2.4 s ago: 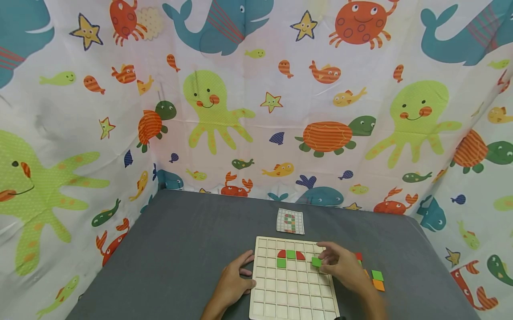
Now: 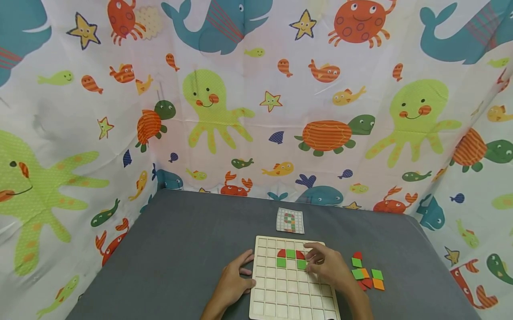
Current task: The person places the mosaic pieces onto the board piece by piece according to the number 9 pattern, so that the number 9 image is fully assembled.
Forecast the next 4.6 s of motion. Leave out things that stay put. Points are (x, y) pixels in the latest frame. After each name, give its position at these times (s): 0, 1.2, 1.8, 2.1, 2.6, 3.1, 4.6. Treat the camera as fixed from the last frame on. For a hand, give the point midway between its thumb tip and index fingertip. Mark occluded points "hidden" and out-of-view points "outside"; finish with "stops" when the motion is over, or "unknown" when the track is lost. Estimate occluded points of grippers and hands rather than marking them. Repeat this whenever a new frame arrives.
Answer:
red quarter-circle tile: (358, 255) (358, 255) (358, 255) (363, 254) (359, 253) (358, 253) (322, 254)
right hand: (306, 255) (346, 243) (350, 246) (356, 246) (358, 247) (360, 246) (325, 248)

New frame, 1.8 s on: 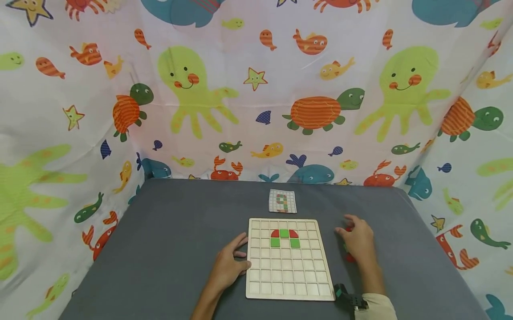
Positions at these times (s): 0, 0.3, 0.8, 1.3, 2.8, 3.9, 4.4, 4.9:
red quarter-circle tile: (349, 228) (354, 228) (350, 227) (349, 227) (314, 231) (287, 244) (279, 251) (276, 252)
right hand: (341, 222) (347, 221) (349, 221) (351, 221) (317, 225) (288, 238) (279, 244) (276, 245)

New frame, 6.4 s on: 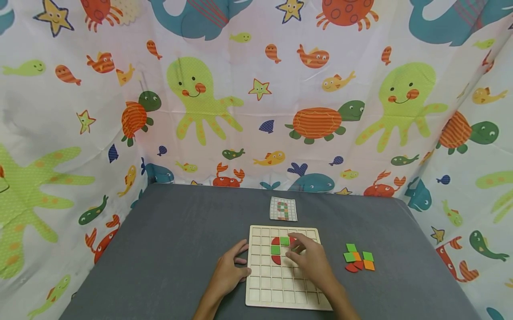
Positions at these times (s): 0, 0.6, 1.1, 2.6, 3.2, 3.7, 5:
green square tile: (350, 247) (350, 247) hidden (350, 247) (347, 247) (346, 246) (325, 241)
right hand: (288, 243) (315, 231) (333, 228) (354, 240) (348, 239) (348, 239) (328, 233)

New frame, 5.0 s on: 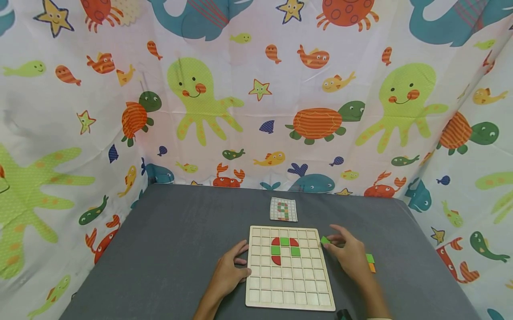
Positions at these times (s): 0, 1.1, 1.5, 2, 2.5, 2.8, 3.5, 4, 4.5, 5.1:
green square tile: (325, 242) (298, 252) (292, 257) (289, 260) stops
right hand: (329, 233) (300, 244) (293, 248) (289, 252) (288, 253) (286, 254) (299, 246) (324, 243) (344, 248) (362, 255)

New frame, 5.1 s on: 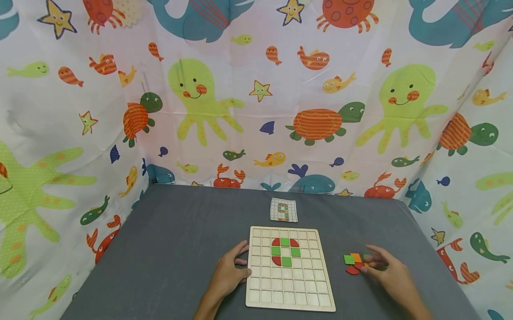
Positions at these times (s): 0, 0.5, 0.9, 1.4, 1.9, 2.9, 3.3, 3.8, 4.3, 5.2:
orange square tile: hidden (369, 267) (369, 268) (368, 267) (357, 261) (322, 258) (310, 259) (302, 262) (299, 262) (297, 262)
right hand: (363, 256) (369, 260) (371, 261) (370, 261) (358, 256) (323, 251) (311, 251) (303, 254) (299, 255) (303, 248)

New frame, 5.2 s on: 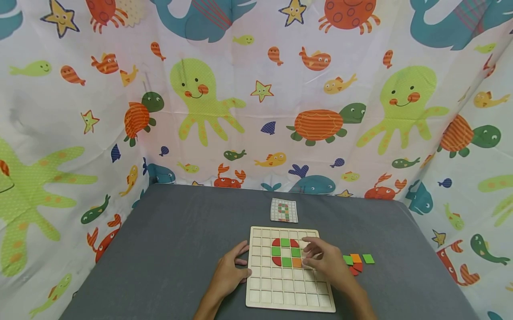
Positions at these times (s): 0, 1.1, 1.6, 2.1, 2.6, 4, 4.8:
green square tile: (348, 260) hidden (348, 259) (346, 258) (345, 258) (315, 259) (302, 268)
right hand: (303, 248) (339, 245) (345, 249) (346, 250) (345, 250) (315, 251) (300, 260)

